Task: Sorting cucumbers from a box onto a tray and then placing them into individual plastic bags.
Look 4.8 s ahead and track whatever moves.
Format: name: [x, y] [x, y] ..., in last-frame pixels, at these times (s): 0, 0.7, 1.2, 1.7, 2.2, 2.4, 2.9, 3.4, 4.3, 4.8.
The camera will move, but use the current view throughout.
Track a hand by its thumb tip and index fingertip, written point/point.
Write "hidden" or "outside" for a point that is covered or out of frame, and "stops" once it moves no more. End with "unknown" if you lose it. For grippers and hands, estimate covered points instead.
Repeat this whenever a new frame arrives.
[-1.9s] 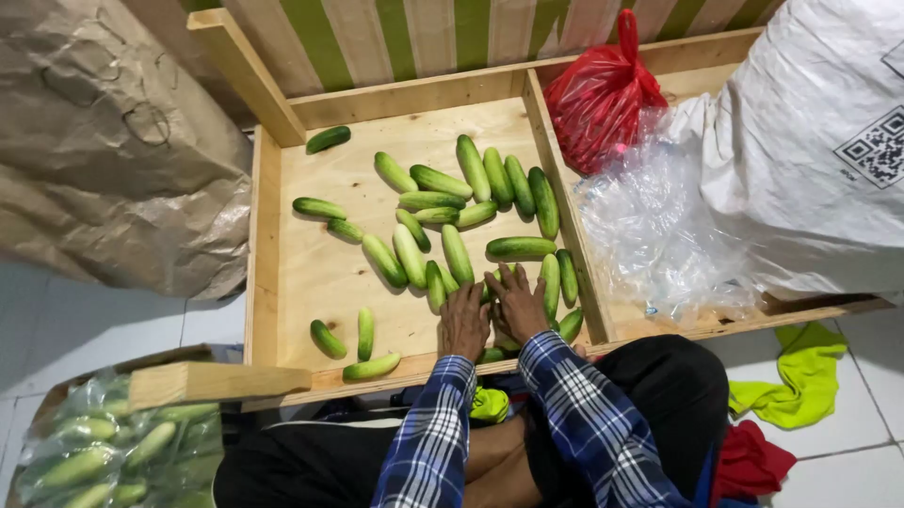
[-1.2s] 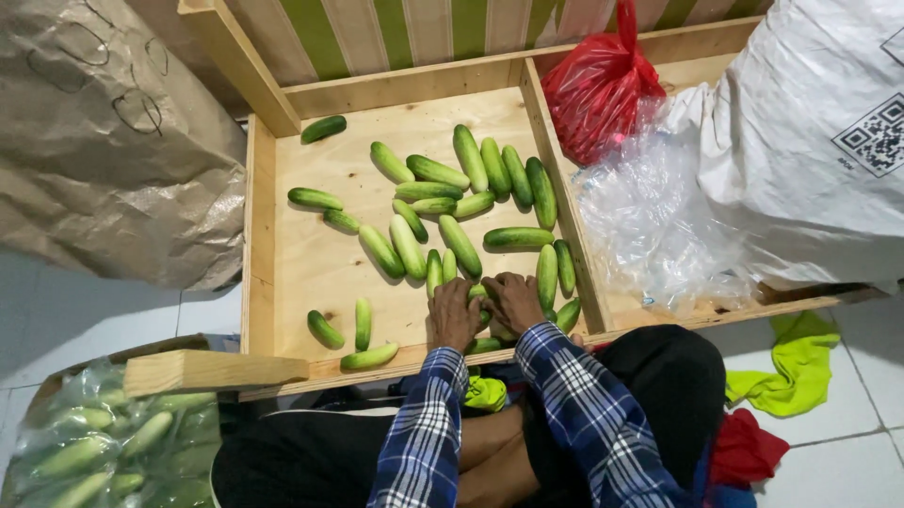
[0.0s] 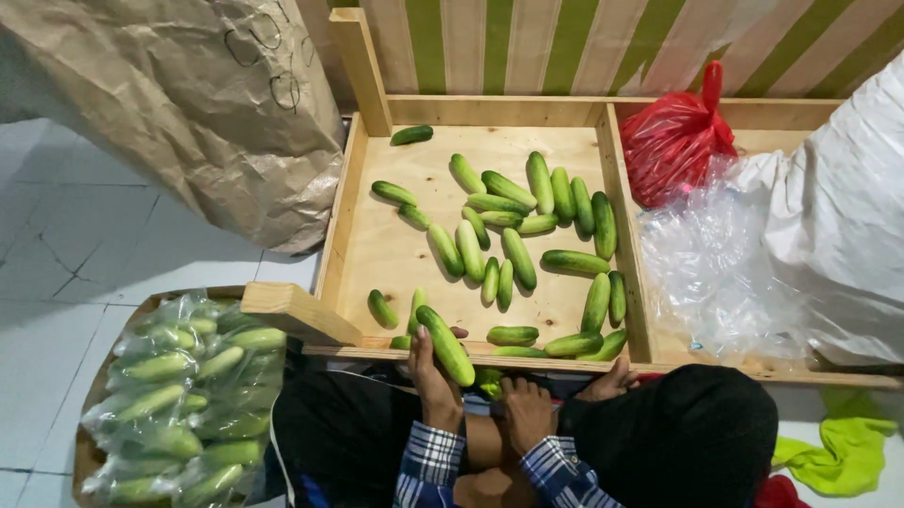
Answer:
large green cucumber: [445, 346] [447, 368] [505, 408] [496, 404] [486, 394] [509, 412] [495, 410] [485, 398] [506, 406] [499, 399]
neon yellow-green wiping cloth: [489, 381] [516, 406] [526, 342] [506, 390] [489, 433] [527, 331] [513, 390] [490, 446] [519, 339] [504, 415]
left hand: [419, 328]/[442, 330] [421, 347]/[430, 323] [485, 381]/[502, 348] [477, 382]/[486, 350] [463, 370]/[477, 346] [494, 380]/[507, 360] [480, 381]/[496, 363] [464, 366]/[481, 380] [485, 367]/[504, 360] [477, 373]/[490, 356]
right hand: [509, 401]/[506, 385] [527, 437]/[531, 413] [539, 358]/[532, 330] [516, 423]/[512, 400] [507, 479]/[493, 443] [543, 356]/[535, 328] [526, 418]/[515, 384] [497, 497]/[491, 452] [537, 360]/[528, 330] [521, 461]/[514, 424]

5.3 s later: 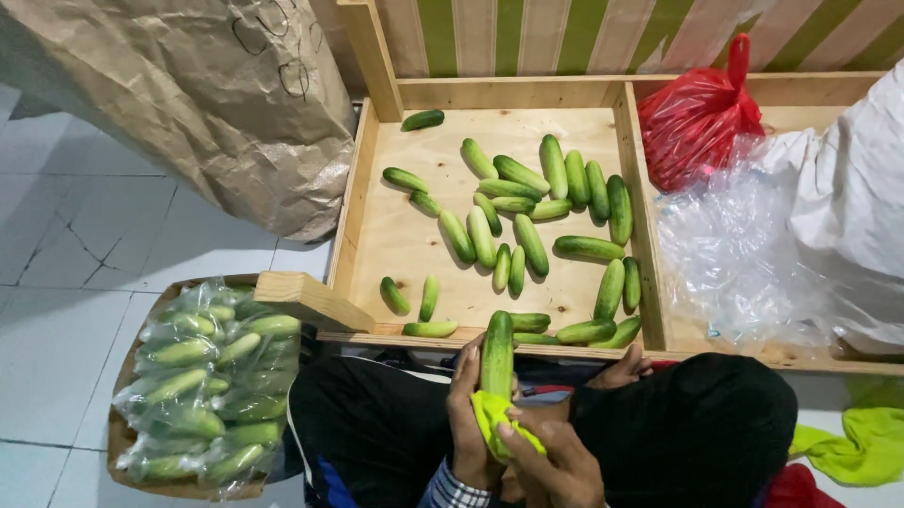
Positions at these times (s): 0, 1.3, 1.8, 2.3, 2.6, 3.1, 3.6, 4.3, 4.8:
large green cucumber: [496, 378] [518, 358] [623, 296] [654, 283] [654, 280] [656, 284] [652, 278] [652, 275] [635, 272]
neon yellow-green wiping cloth: [500, 425] [520, 375] stops
left hand: [472, 350]/[496, 336] [501, 335]/[521, 322] [621, 270]/[620, 269] [678, 263]/[658, 265] [672, 261]/[658, 265] [674, 264]/[659, 266] [668, 258]/[657, 259] [663, 251]/[660, 259] [641, 246]/[648, 256]
right hand: [507, 459]/[502, 426] [556, 348]/[553, 337] [680, 285]/[681, 277] [662, 306]/[669, 266] [662, 291]/[668, 285] [684, 286]/[687, 288] [680, 269]/[687, 272] [694, 250]/[690, 247] [728, 241]/[717, 233]

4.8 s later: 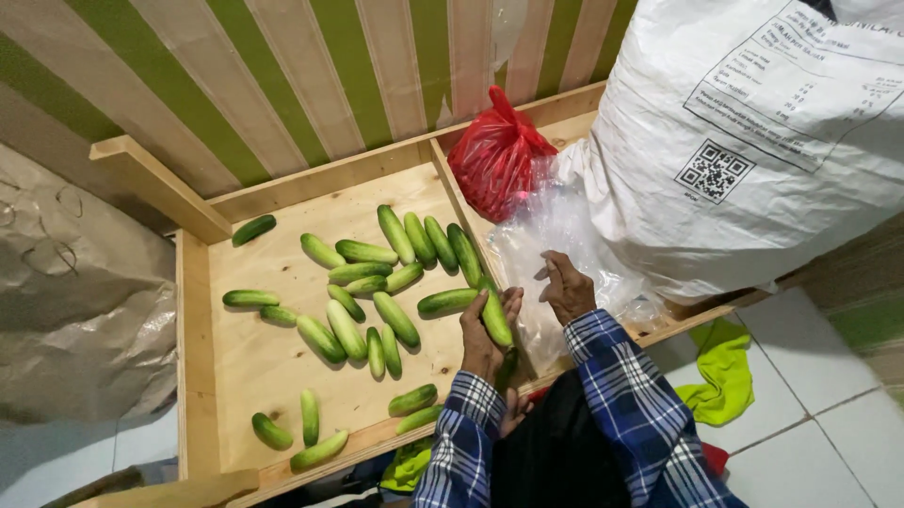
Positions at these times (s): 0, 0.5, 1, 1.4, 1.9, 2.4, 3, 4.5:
large green cucumber: [494, 313] [462, 350] [415, 398] [362, 436] [348, 460] [336, 455] [341, 468] [436, 421]
small clear plastic bag: [534, 313] [498, 349] [461, 372] [402, 425] [389, 454] [362, 410] [340, 413] [365, 461]
left hand: [488, 289]/[501, 293] [455, 323]/[471, 318] [403, 372]/[420, 360] [346, 409]/[360, 382] [335, 438]/[352, 418] [333, 444]/[339, 419] [317, 472]/[326, 426] [334, 461]/[331, 437]
right hand: [551, 263]/[541, 258] [512, 311]/[507, 308] [479, 338]/[476, 342] [406, 389]/[394, 392] [400, 395]/[401, 403] [338, 477]/[336, 433] [354, 487]/[348, 433] [436, 426]/[425, 389]

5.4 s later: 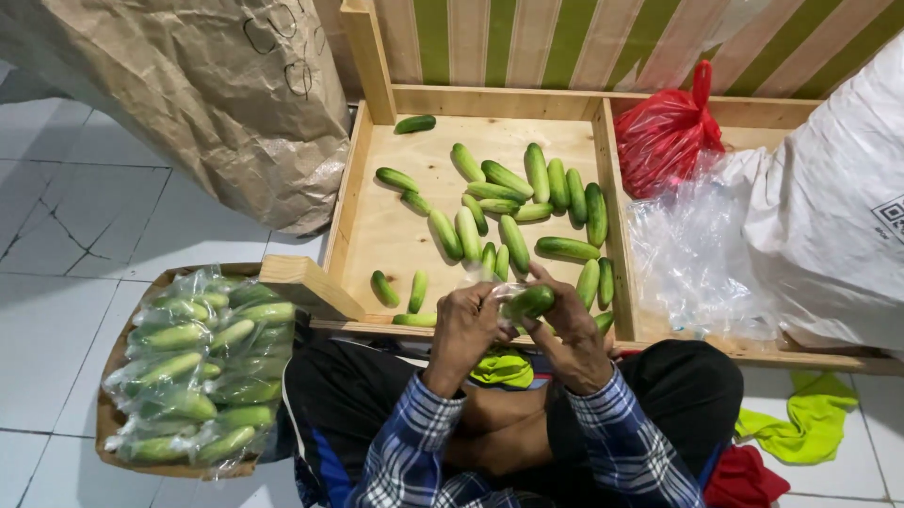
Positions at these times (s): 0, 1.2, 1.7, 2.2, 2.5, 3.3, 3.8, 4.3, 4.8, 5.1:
large green cucumber: [528, 303] [507, 322] [503, 329] [519, 326] [520, 330] [525, 323] [521, 318] [533, 315] [527, 317] [530, 309]
small clear plastic bag: [506, 302] [507, 320] [503, 325] [519, 319] [523, 319] [531, 313] [524, 307] [532, 310] [529, 311] [532, 303]
left hand: [505, 290]/[518, 297] [496, 296]/[508, 295] [499, 340]/[514, 284] [522, 307]/[519, 284] [514, 296]/[526, 280] [531, 299]/[536, 288] [504, 281]/[513, 280] [531, 299]/[527, 286] [535, 296]/[531, 291] [533, 284]/[531, 287]
right hand: [523, 321]/[528, 284] [530, 324]/[531, 325] [534, 325]/[533, 333] [553, 327]/[550, 329] [563, 321]/[563, 319] [561, 310]/[564, 287] [563, 287]/[567, 279] [554, 300]/[558, 289] [551, 298]/[556, 284] [549, 289]/[555, 280]

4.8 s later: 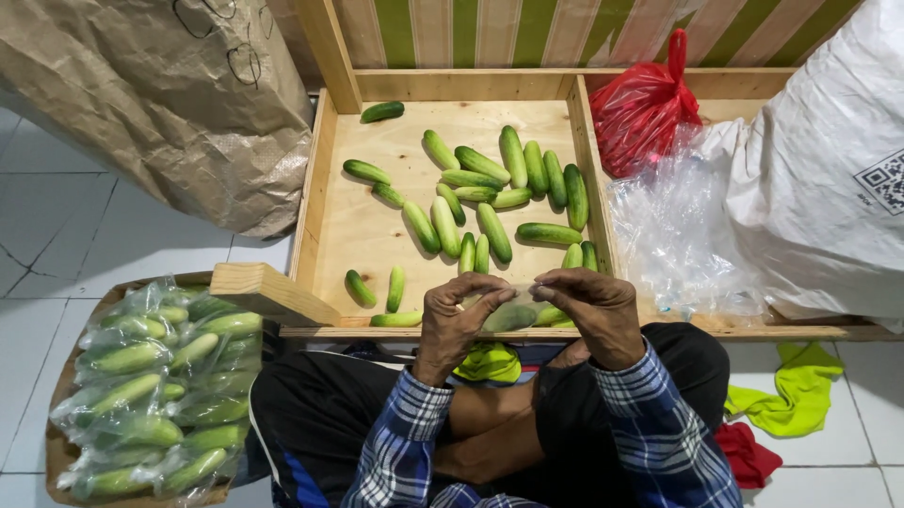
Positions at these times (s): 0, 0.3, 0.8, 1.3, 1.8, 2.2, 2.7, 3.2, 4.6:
large green cucumber: [508, 316] [511, 307] [502, 321] [513, 316] [513, 316] [506, 319] [505, 323] [491, 346] [496, 363]
small clear plastic bag: [510, 309] [513, 300] [505, 314] [515, 307] [514, 309] [509, 312] [507, 316] [493, 338] [498, 346]
left hand: [516, 293]/[510, 288] [513, 280]/[511, 283] [517, 285]/[515, 282] [519, 294]/[518, 283] [520, 293]/[524, 285] [524, 289]/[518, 282] [524, 300]/[517, 266] [533, 295]/[537, 304] [500, 283]/[514, 291]
right hand: [533, 294]/[537, 279] [530, 284]/[536, 275] [515, 293]/[523, 262] [527, 286]/[535, 281] [527, 289]/[534, 282] [521, 304]/[519, 289] [517, 306]/[522, 294] [514, 307]/[507, 288] [521, 271]/[524, 281]

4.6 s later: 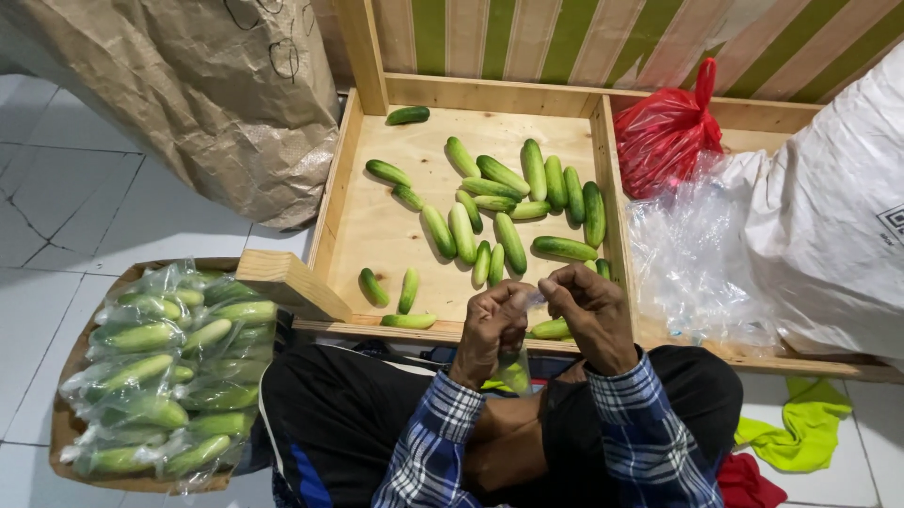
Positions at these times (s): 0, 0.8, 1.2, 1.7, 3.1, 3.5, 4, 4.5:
large green cucumber: [513, 370] [512, 367] [505, 354] [497, 303] hidden hidden hidden hidden
small clear plastic bag: [516, 353] [519, 359] [508, 344] [497, 303] [493, 322] [467, 310] [461, 316] [462, 318]
left hand: [522, 290]/[535, 300] [523, 295]/[530, 307] [530, 298]/[538, 300] [484, 308]/[511, 326] [489, 330]/[488, 329] [465, 310]/[462, 304] [457, 317]/[458, 311] [459, 319]/[455, 315]
right hand: [544, 281]/[546, 290] [532, 303]/[533, 277] [534, 288]/[536, 277] [516, 319]/[517, 307] [499, 330]/[492, 332] [471, 304]/[469, 299] [463, 305]/[465, 297] [464, 314]/[461, 308]

